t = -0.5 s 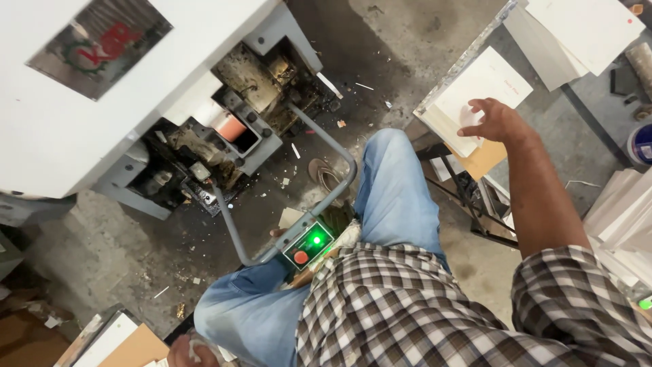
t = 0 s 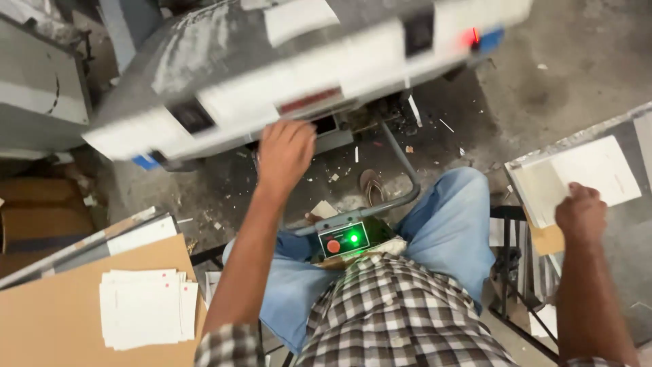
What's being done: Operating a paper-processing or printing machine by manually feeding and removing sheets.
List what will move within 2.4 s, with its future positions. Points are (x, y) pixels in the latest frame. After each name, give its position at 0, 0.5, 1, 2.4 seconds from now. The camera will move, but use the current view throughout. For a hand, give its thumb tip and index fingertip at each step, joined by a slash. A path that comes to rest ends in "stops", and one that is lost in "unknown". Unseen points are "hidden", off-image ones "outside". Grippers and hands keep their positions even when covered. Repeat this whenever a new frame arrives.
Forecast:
white printed paper sheet: (301, 18) (317, 106) (200, 181) (149, 309)
white printed paper sheet: (594, 174) (612, 140) (355, 121) (326, 115)
left hand: (311, 138)/(310, 129) (325, 150)/(327, 144) (197, 216)/(198, 216) (238, 318)/(231, 310)
right hand: (574, 200)/(572, 191) (596, 159)/(608, 153) (384, 152)/(367, 135) (329, 143)/(334, 114)

